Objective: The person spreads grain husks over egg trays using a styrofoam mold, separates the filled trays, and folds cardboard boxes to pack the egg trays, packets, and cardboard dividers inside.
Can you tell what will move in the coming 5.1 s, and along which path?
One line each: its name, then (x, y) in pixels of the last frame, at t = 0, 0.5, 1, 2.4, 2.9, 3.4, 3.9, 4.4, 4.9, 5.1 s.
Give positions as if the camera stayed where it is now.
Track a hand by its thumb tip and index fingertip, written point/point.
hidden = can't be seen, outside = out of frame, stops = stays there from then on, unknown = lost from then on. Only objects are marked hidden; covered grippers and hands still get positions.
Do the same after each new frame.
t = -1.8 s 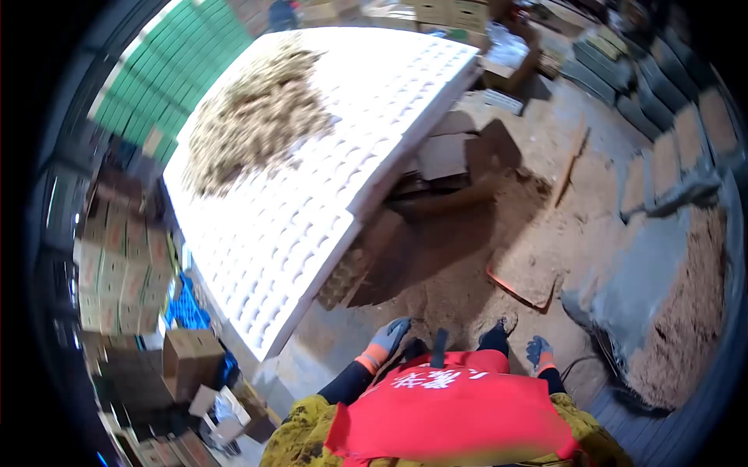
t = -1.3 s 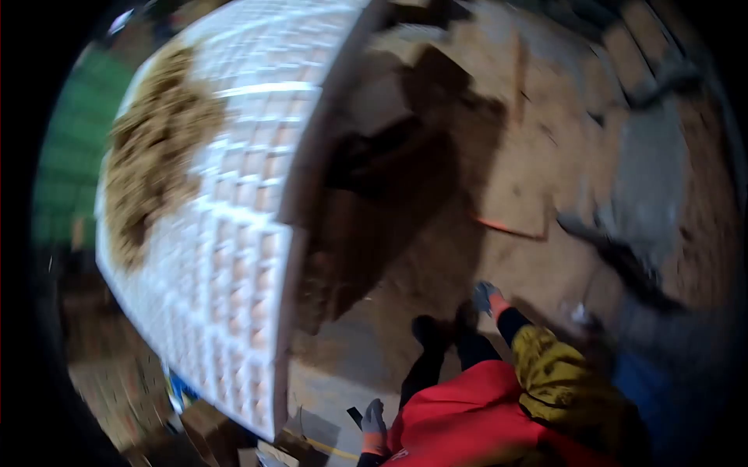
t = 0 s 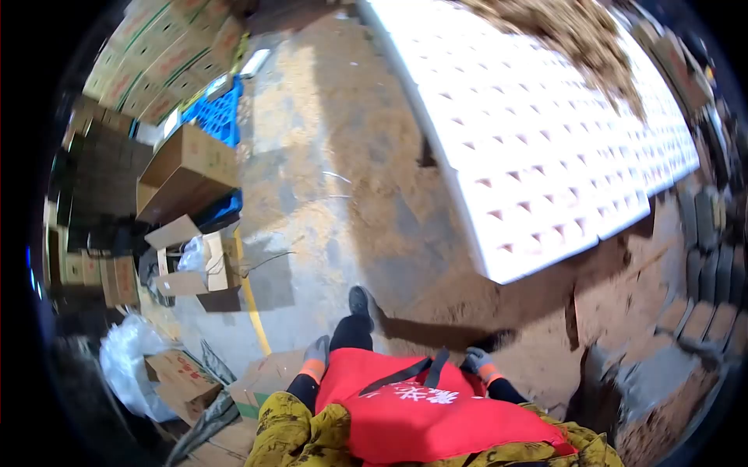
white styrofoam mold: (255, 62) (255, 62) (255, 62) (255, 62) (249, 31) (255, 9) outside outside outside outside
left hand: (323, 339)/(321, 337) (240, 251)/(241, 253) unknown
right hand: (466, 355)/(465, 350) (343, 234)/(344, 228) (252, 70)/(254, 70) (248, 66)/(248, 66) outside/(250, 0) outside outside outside outside outside

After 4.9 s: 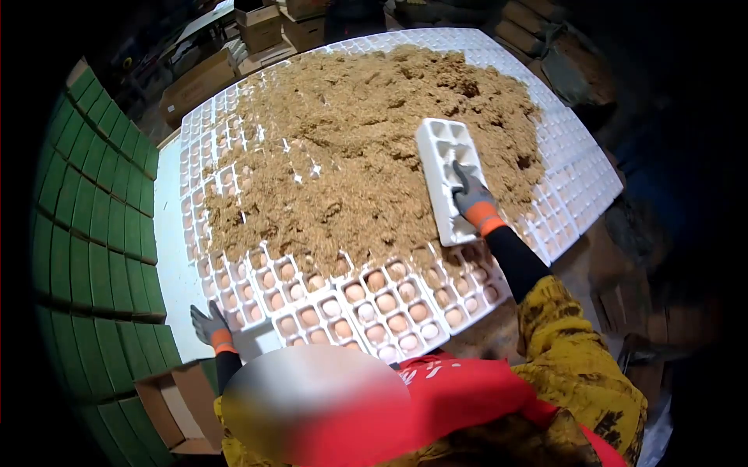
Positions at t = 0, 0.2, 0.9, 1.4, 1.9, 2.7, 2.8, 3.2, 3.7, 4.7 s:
white styrofoam mold: (453, 181) (389, 124) (306, 118) (308, 149) (358, 107) (350, 226) (344, 203) (352, 231) (321, 195) (399, 147)
left hand: (211, 302)/(191, 307) (217, 294)/(203, 293) (203, 257)/(191, 252) (205, 248)/(193, 246) (268, 183)/(249, 171) (307, 226)/(293, 215) (314, 229)/(299, 218) (320, 244)/(308, 227) (234, 225)/(226, 221) (292, 222)/(280, 206)
right hand: (456, 190)/(457, 162) (388, 122)/(384, 105) (293, 116)/(286, 105) (299, 150)/(290, 131) (346, 102)/(339, 88) (346, 225)/(328, 201) (338, 205)/(324, 180) (348, 250)/(333, 219) (308, 210)/(292, 185) (389, 149)/(383, 128)

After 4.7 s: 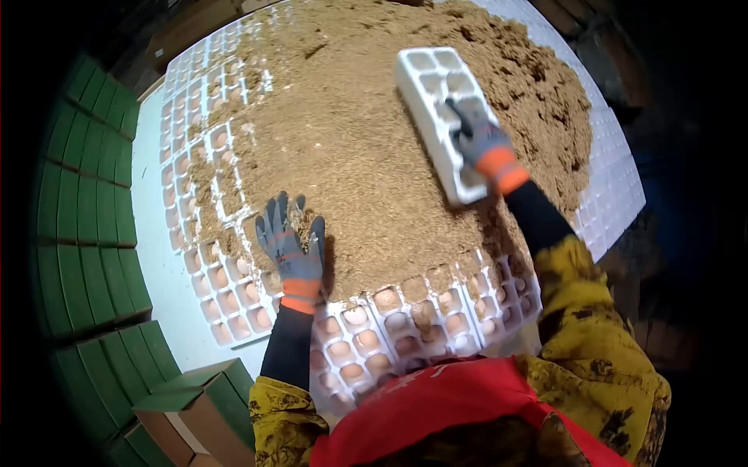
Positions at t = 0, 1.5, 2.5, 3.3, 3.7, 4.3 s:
white styrofoam mold: (450, 123) (587, 133) (593, 130) (536, 179) (556, 93) (507, 165)
left hand: (318, 223)/(301, 199) (474, 194)/(462, 164) (520, 213)/(510, 184) (456, 242)/(451, 213) (487, 174)/(472, 152) (441, 220)/(418, 216)
right hand: (456, 133)/(451, 103) (590, 141)/(591, 124) (594, 139)/(592, 118) (549, 200)/(531, 180) (553, 101)/(548, 81) (515, 184)/(502, 159)

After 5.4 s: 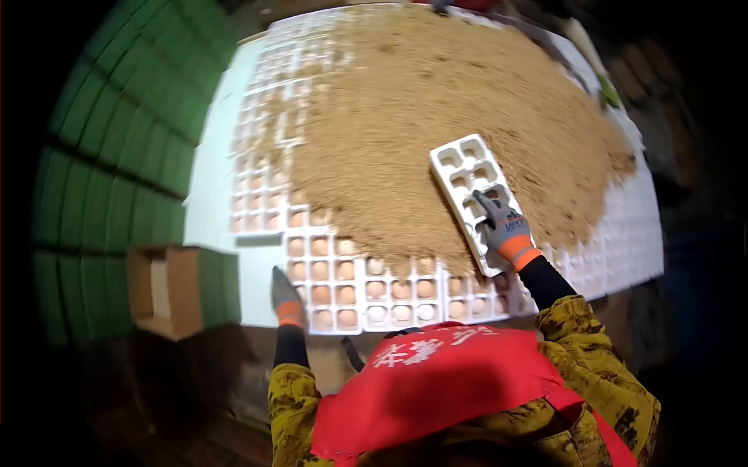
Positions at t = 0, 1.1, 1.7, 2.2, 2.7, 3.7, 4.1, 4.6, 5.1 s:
white styrofoam mold: (482, 202) (522, 140) (368, 125) (338, 95) (274, 118) (296, 170) (369, 155) (354, 202) (328, 245)
left hand: (284, 276)/(274, 269) (224, 194)/(242, 194) (226, 187)/(240, 191) (220, 186)/(224, 180) (216, 178)/(223, 171) (284, 232)/(258, 225) (307, 297)/(278, 288) (287, 314)/(276, 308) (280, 327)/(272, 312)
right hand: (488, 226)/(480, 195) (514, 148)/(518, 152) (357, 135)/(355, 115) (342, 103)/(333, 86) (289, 116)/(272, 113) (316, 171)/(288, 176) (400, 167)/(400, 161) (372, 215)/(344, 202) (344, 253)/(314, 239)

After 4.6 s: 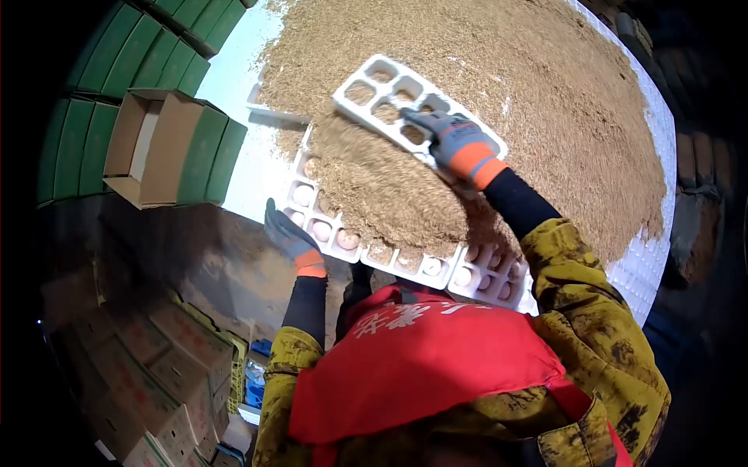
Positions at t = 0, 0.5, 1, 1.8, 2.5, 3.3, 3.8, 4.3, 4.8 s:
white styrofoam mold: (418, 119) (370, 152) (407, 229) (497, 221) (652, 219) (610, 205) (648, 183) (596, 238) (565, 261)
left hand: (284, 213)/(272, 202) (269, 226)/(266, 206) (353, 250)/(316, 231) (439, 264)/(412, 249) (529, 282)/(528, 258) (512, 269)/(505, 253) (551, 300)/(541, 294) (547, 299)/(539, 298) (551, 317)/(536, 318)
right hand: (431, 142)/(407, 114) (385, 168)/(357, 138) (421, 238)/(388, 226) (505, 233)/(484, 222) (652, 238)/(655, 217) (616, 214)/(610, 207) (650, 188)/(647, 170) (596, 247)/(591, 231) (571, 258)/(559, 265)

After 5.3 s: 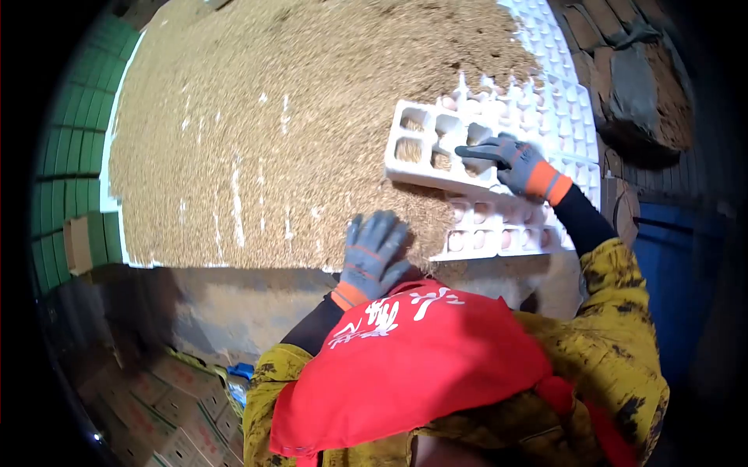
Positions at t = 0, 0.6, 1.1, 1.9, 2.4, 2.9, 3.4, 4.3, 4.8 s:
white styrofoam mold: (465, 152) (504, 116) (511, 156) (285, 65) (443, 137) (200, 80) (283, 15) (405, 162) (493, 208)
left hand: (404, 265)/(402, 224) (274, 232)/(251, 214) (321, 249)/(309, 211) (242, 177)/(226, 154) (243, 176)/(230, 155) (218, 163)/(210, 144) (217, 163)/(211, 144) (222, 170)/(214, 150) (242, 171)/(232, 149)
right hand: (504, 172)/(464, 150) (525, 138)/(511, 120) (517, 177)/(517, 159) (280, 81)/(279, 76) (424, 134)/(451, 116) (200, 95)/(202, 92) (275, 21)/(285, 14) (393, 172)/(410, 163) (483, 232)/(496, 206)

